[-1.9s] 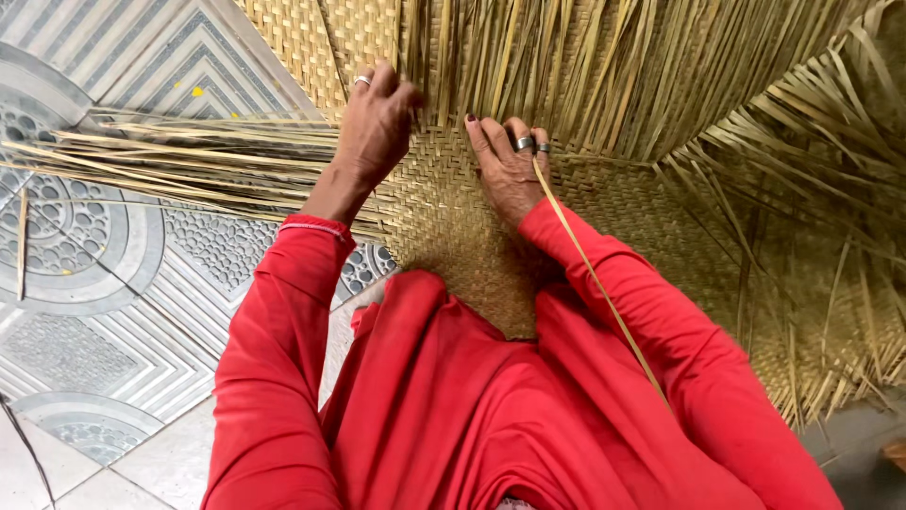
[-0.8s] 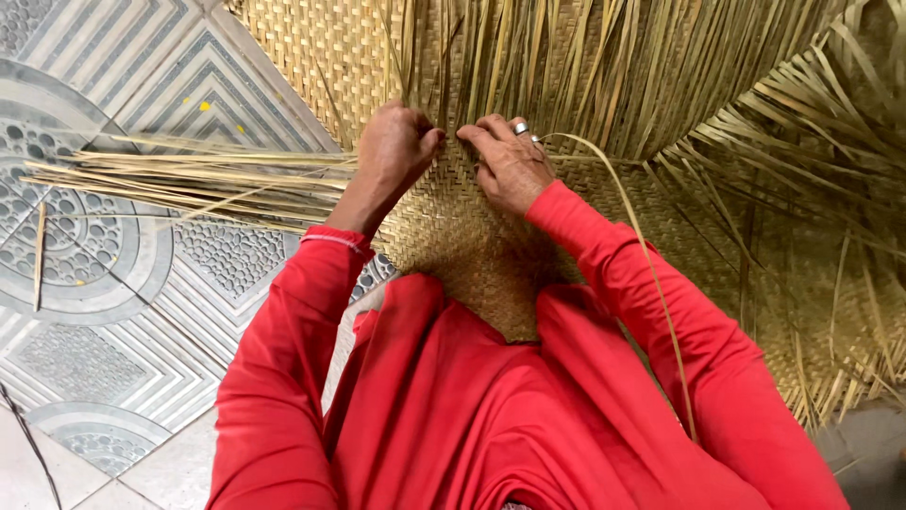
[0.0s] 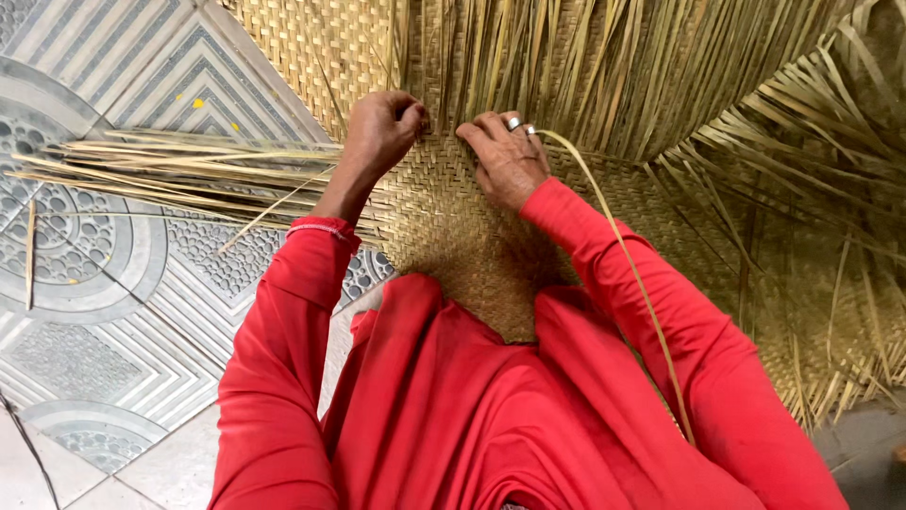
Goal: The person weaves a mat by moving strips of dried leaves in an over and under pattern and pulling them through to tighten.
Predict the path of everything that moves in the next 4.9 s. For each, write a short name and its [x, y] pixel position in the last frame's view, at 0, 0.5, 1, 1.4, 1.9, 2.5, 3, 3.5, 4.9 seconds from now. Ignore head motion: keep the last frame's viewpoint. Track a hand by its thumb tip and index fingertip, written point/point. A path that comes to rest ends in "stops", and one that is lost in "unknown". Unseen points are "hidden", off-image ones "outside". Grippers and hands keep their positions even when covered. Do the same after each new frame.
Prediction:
bunch of dried leaf strips: [460, 64] [456, 63] [455, 65] [455, 62] [511, 66] [564, 77] [565, 75] [550, 71] [535, 64]
long dried leaf strip: [626, 252] [626, 243] [644, 229] [643, 233] [588, 230] [805, 301] [786, 302] [769, 290] [742, 234]
left hand: [417, 112]/[426, 118] [419, 121]/[429, 130] [414, 125]/[424, 141] [443, 112]/[430, 115] [441, 112]/[430, 122] [465, 120]/[459, 118] [454, 122]/[449, 108] [457, 111]/[450, 131] [460, 140]/[460, 134]
right hand: [486, 167]/[463, 133] [487, 158]/[461, 130] [488, 148]/[462, 135] [484, 152]/[464, 127] [581, 158]/[581, 161] [654, 135]/[649, 140] [653, 140]/[659, 154] [617, 142]/[626, 153] [606, 132]/[611, 144]

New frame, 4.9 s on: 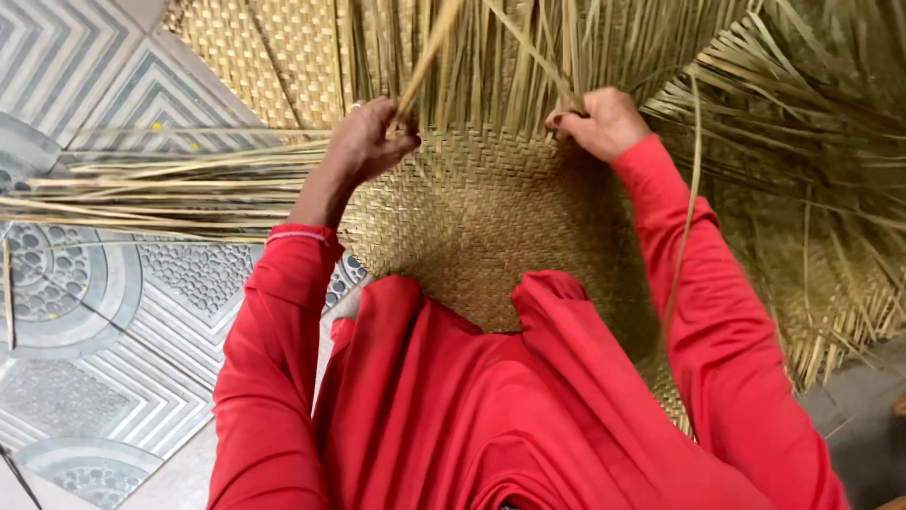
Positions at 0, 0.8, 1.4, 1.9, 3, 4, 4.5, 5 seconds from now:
bunch of dried leaf strips: [474, 64] [486, 70] [487, 67] [497, 77] [503, 81] [521, 73] [571, 79] [501, 56]
long dried leaf strip: [692, 205] [692, 212] [689, 221] [585, 198] [526, 176] [570, 197] [841, 213] hidden
left hand: [413, 143]/[412, 137] [424, 104]/[418, 104] [438, 118]/[431, 132] [446, 140]/[437, 133] [468, 126]/[440, 128] [502, 121]/[493, 122] [549, 76]/[561, 79] [401, 128]/[395, 117]
right hand: [552, 122]/[559, 133] [549, 124]/[555, 125] [551, 125]/[569, 136] [545, 138]/[540, 136] [518, 121]/[543, 128] [544, 86]/[539, 88] [597, 36]/[593, 27] outside

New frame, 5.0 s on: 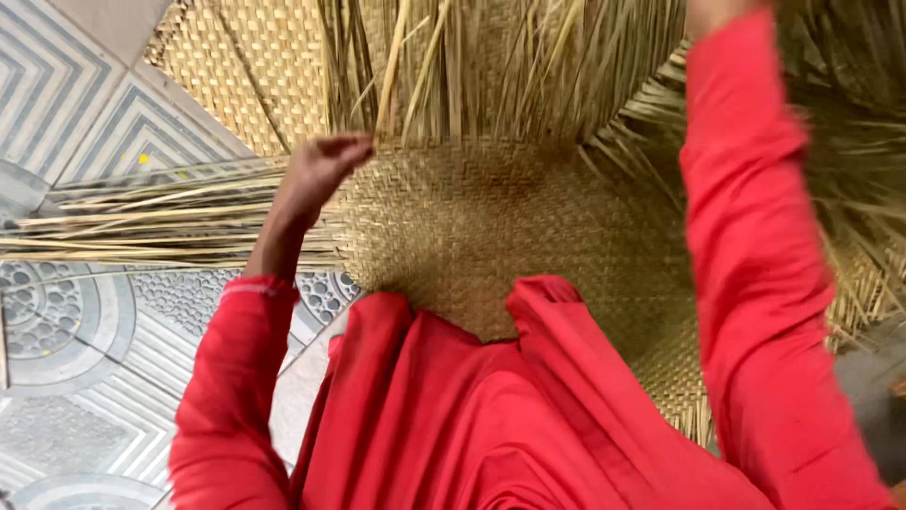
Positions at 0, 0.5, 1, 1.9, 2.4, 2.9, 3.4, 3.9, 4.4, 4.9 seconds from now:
bunch of dried leaf strips: [474, 71] [447, 74] [447, 74] [447, 74] [447, 74] [483, 70] [483, 74] [472, 80] [446, 76] [442, 76]
long dried leaf strip: hidden hidden hidden [532, 198] [527, 214] [748, 234] [745, 248] [749, 245] [779, 223] [754, 224]
left hand: [380, 148]/[373, 137] [271, 113]/[197, 87] [358, 133]/[362, 127] [348, 137]/[361, 130] [354, 151]/[366, 139] [366, 138]/[365, 139] [362, 133]/[370, 135] [362, 153]/[366, 149] [363, 139]/[365, 136] [355, 148]/[369, 139]
right hand: [610, 11]/[602, 12] [499, 217]/[490, 174] [579, 171]/[584, 171] [453, 162]/[450, 131] [456, 182]/[443, 151] [596, 112]/[590, 122] [581, 125]/[590, 136] [570, 135]/[579, 143] [571, 148]/[579, 138] [552, 137]/[552, 138]

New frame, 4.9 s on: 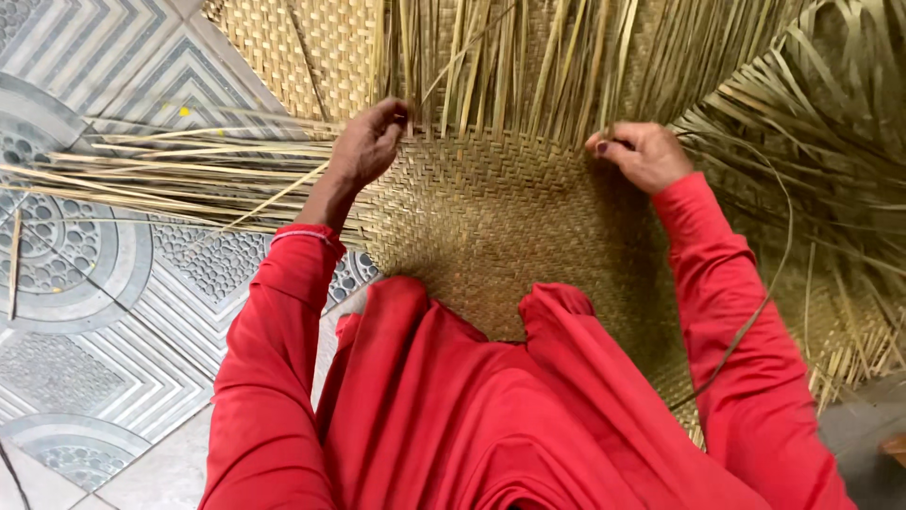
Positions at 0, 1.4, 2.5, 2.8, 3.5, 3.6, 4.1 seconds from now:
long dried leaf strip: [783, 262] [759, 256] [757, 261] [739, 249] [752, 239] [753, 249] [711, 218]
left hand: [401, 128]/[416, 121] [410, 118]/[415, 113] [426, 119]/[430, 126] [428, 117]/[429, 134] [439, 111]/[444, 114] [450, 115]/[442, 120] [447, 88]/[445, 97]
right hand: [593, 148]/[594, 149] [577, 139]/[604, 135] [568, 136]/[573, 128] [555, 132]/[577, 144] [557, 123]/[565, 118] [556, 132]/[559, 126] [529, 122]/[558, 132]

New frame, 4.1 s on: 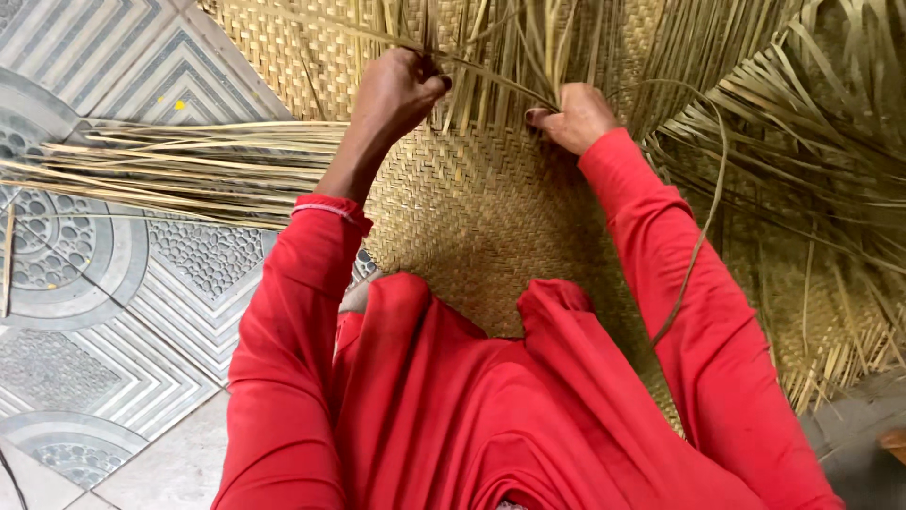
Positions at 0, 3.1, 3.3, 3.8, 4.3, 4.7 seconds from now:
bunch of dried leaf strips: [493, 68] [633, 71] [585, 50] [618, 29] stops
left hand: [447, 82]/[444, 91] [588, 71]/[593, 74] [443, 62]/[447, 50] [383, 102]/[406, 90] [406, 118]/[408, 113] [409, 108]/[402, 113]

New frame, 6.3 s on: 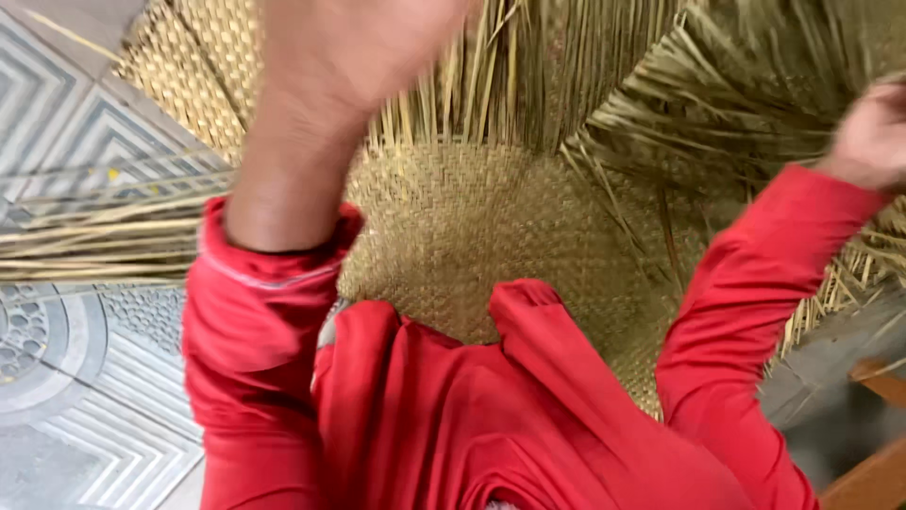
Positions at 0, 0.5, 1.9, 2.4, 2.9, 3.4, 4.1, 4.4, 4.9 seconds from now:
bunch of dried leaf strips: [481, 78] [481, 78] [440, 89] [464, 88] [478, 83] [472, 79] [459, 86] [442, 83] [466, 84]
long dried leaf strip: hidden hidden [661, 228] [669, 248] [653, 243] [662, 240] [659, 239] [658, 241] [652, 243]
left hand: [418, 72]/[418, 58] [321, 176]/[337, 147] [360, 145]/[353, 151] [355, 135]/[349, 133] [348, 140]/[359, 154] [366, 129]/[358, 156] [366, 138]/[367, 150] [378, 135]/[380, 150] [387, 122]/[384, 115]
right hand: outside [567, 155]/[569, 144] [568, 123]/[562, 128] [554, 123]/[561, 133] [542, 132]/[559, 149] [537, 144]/[534, 135] [531, 144]/[534, 149] [522, 133]/[536, 138] [517, 133]/[518, 136]

